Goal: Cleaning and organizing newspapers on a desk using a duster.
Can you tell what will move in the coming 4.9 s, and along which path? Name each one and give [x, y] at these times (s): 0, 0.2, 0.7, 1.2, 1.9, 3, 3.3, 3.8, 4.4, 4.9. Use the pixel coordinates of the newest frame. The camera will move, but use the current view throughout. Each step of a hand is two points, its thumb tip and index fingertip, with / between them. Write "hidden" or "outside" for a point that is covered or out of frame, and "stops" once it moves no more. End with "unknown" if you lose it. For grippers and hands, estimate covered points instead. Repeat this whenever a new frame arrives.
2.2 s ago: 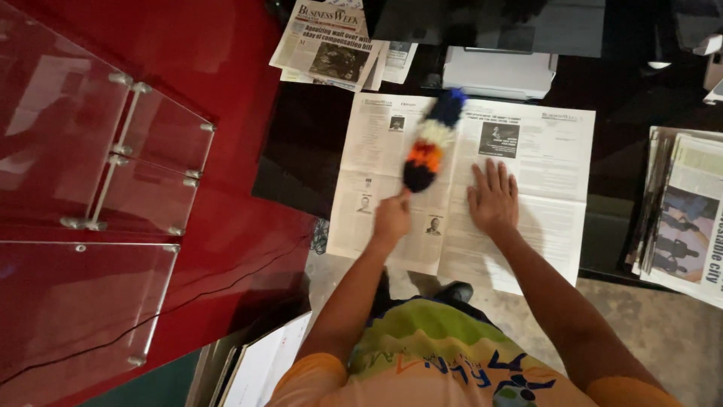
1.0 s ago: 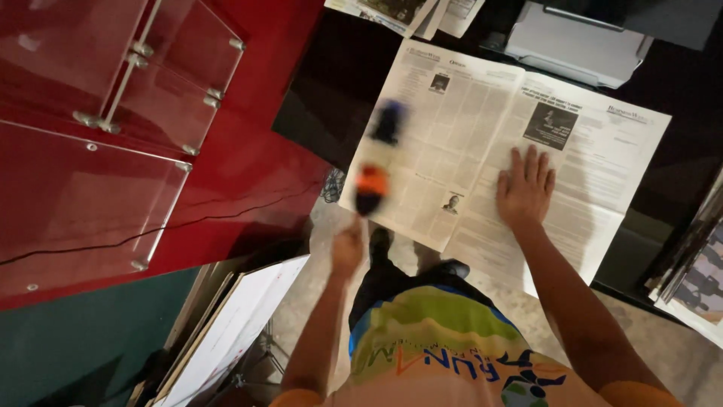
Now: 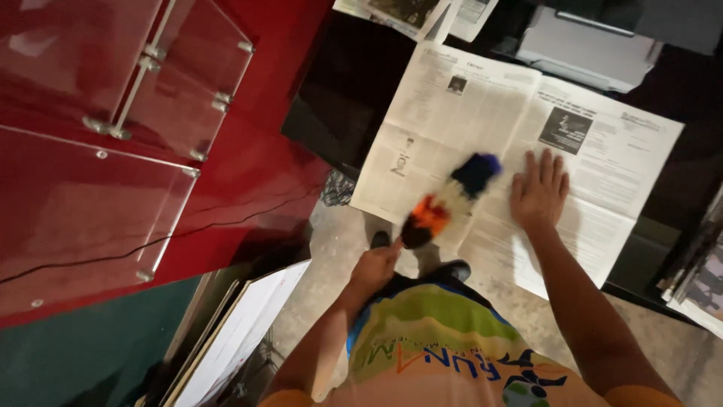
multicolored duster: [438, 208] [351, 165] [414, 157] [482, 159] [482, 137] [497, 150] [359, 93] [419, 122] [469, 141] [515, 164]
left hand: [397, 254]/[400, 243] [361, 221]/[362, 223] [378, 192]/[377, 196] [429, 184]/[424, 191] [434, 175]/[430, 177] [454, 191]/[453, 184] [365, 150]/[358, 161] [400, 179]/[397, 181] [435, 202]/[445, 194] [474, 191]/[485, 168]
right hand: [516, 176]/[530, 152] [517, 177]/[530, 153] [515, 178]/[528, 154] [513, 179]/[526, 155] [512, 181]/[525, 157] [511, 181]/[524, 158] [513, 179]/[526, 155] [509, 180]/[521, 156] [436, 205]/[442, 191] [500, 238]/[512, 214]

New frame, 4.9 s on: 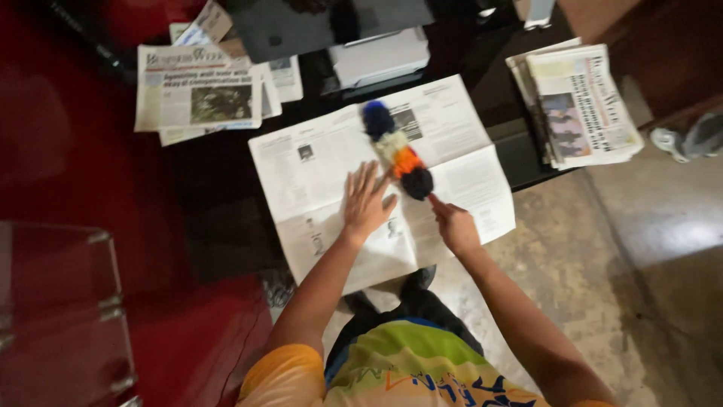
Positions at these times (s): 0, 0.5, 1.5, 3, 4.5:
multicolored duster: [403, 158] [476, 107] [517, 148] [453, 203] [417, 162]
left hand: [395, 198]/[388, 176] [398, 196]/[390, 170] [397, 189]/[394, 172] [400, 186]/[395, 162] [399, 189]/[390, 165]
right hand: [441, 214]/[434, 192] [490, 161]/[487, 161] [521, 214]/[519, 210] [496, 259]/[491, 249] [477, 201]/[459, 183]

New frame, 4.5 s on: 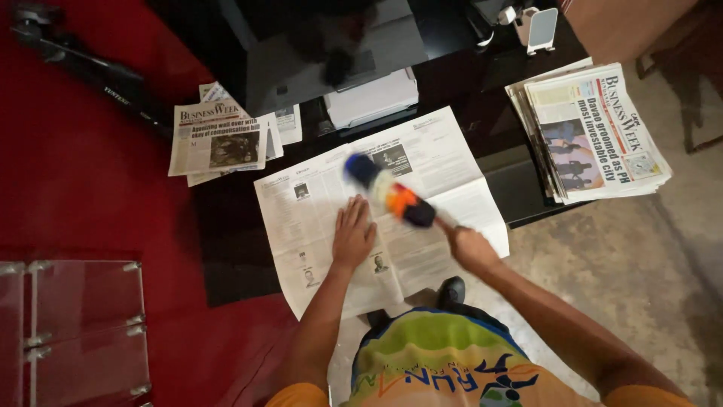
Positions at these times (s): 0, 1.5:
multicolored duster: [396, 197] [415, 233]
right hand: [457, 236]/[440, 217] [474, 288]/[471, 277]

